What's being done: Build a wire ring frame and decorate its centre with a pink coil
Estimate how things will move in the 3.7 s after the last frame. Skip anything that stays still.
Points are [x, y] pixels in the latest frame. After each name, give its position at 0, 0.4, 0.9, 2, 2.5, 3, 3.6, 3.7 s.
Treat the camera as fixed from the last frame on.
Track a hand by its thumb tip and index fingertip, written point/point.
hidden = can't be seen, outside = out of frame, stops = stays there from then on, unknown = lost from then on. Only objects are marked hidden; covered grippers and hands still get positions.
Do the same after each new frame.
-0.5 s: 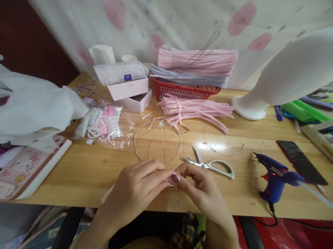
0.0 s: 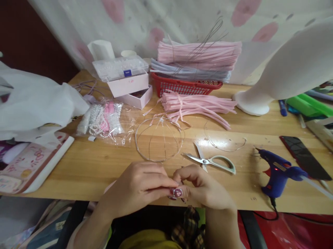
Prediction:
pink coiled pipe cleaner: [174, 192] [172, 180] [172, 191] [167, 180] [170, 183] [172, 189] [178, 197] [180, 191]
left hand: [175, 190]/[181, 188] [170, 181]/[173, 180] [171, 191]/[176, 190] [164, 179]/[165, 184] [167, 181]/[171, 185] [165, 182]/[165, 191] [173, 190]/[177, 193] [171, 188]/[178, 190]
right hand: [172, 193]/[178, 199] [169, 183]/[172, 184] [167, 194]/[171, 196] [165, 182]/[167, 186] [167, 187]/[175, 189] [170, 195]/[177, 195] [178, 204]/[179, 205] [181, 194]/[181, 200]

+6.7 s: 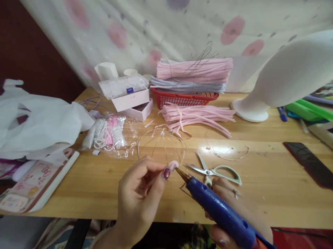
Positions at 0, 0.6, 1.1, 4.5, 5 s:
pink coiled pipe cleaner: [173, 165] [173, 162] [175, 161] [165, 132] [164, 132]
blue hot glue gun: [228, 218] [221, 204] [219, 204] hidden [274, 179]
left hand: [168, 168]/[170, 176] [172, 162]/[171, 168] [172, 163]/[172, 168] [158, 134]/[165, 136] [158, 132]/[162, 134]
right hand: [216, 233]/[208, 220] [213, 225]/[206, 210] [210, 222]/[210, 215] unknown

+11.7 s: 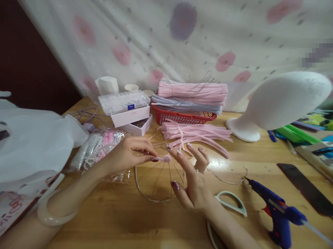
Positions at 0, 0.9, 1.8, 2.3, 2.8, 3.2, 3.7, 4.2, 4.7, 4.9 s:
pink coiled pipe cleaner: [166, 158] [164, 156] [163, 156] [165, 157] [164, 158] [167, 159] [184, 171] [164, 167] [176, 167] [181, 172]
wire ring frame with spokes: [160, 175] [160, 175] [160, 175] [160, 175] [160, 175] [160, 175] [158, 189] [182, 161] [190, 162] [189, 163]
left hand: [158, 155]/[158, 158] [157, 155]/[158, 157] [156, 155]/[158, 158] [156, 155]/[158, 158] [156, 158]/[158, 159] [153, 156]/[159, 160] [161, 161]/[172, 169] [132, 148]/[127, 114] [155, 144]/[157, 146] [157, 141]/[162, 147]
right hand: [175, 176]/[178, 150] [172, 175]/[170, 151] [171, 177]/[173, 154] [176, 174]/[179, 148] [176, 176]/[174, 153] [191, 162]/[181, 147] [187, 155]/[178, 164] [225, 158]/[214, 153] [239, 153]/[225, 150] [239, 151]/[224, 147]

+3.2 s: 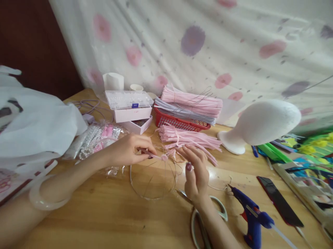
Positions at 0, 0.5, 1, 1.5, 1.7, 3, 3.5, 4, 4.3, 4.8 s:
pink coiled pipe cleaner: [164, 158] [181, 167] [162, 164] [172, 165] [176, 170] [197, 130] [198, 146] [198, 162] [199, 165] [199, 165]
blue hot glue gun: [252, 214] [252, 214] [252, 214] [252, 214] [252, 214] [252, 214] [254, 211] [291, 245] [264, 234] [259, 229]
wire ring frame with spokes: [153, 174] [149, 185] [174, 161] [181, 163] [180, 163] [160, 118] [164, 126] [163, 138] [166, 137] [168, 138]
left hand: [151, 154]/[156, 158] [161, 157]/[171, 164] [134, 143]/[136, 112] [154, 143]/[155, 146] [157, 140]/[160, 147] [143, 82]/[141, 105] [154, 89]/[150, 105] [151, 105]/[160, 117] [151, 108]/[155, 121] [153, 108]/[155, 119]
right hand: [185, 163]/[178, 148] [182, 157]/[172, 165] [215, 162]/[206, 157] [226, 158]/[215, 156] [227, 156]/[215, 153] unknown

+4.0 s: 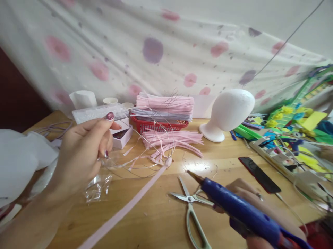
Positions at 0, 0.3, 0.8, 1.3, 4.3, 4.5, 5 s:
pink coiled pipe cleaner: [169, 163] [169, 164] [169, 165] [169, 165] [80, 211] [119, 146] [171, 191]
blue hot glue gun: [247, 215] [220, 213] [217, 210] [214, 206] [256, 192] stops
wire ring frame with spokes: [141, 146] [143, 144] [144, 145] [144, 144] [143, 148] [141, 162] [146, 171]
left hand: [113, 118]/[121, 129] [113, 121]/[118, 133] [115, 120]/[119, 131] [115, 122]/[120, 132] [134, 136]/[135, 143] [137, 139]/[131, 149] [139, 134]/[136, 143]
right hand: [246, 236]/[212, 202] [213, 236]/[207, 212] [208, 226]/[207, 212] [204, 223]/[208, 214] [115, 199]/[129, 210] [116, 177]/[135, 185] [167, 122]/[176, 129]

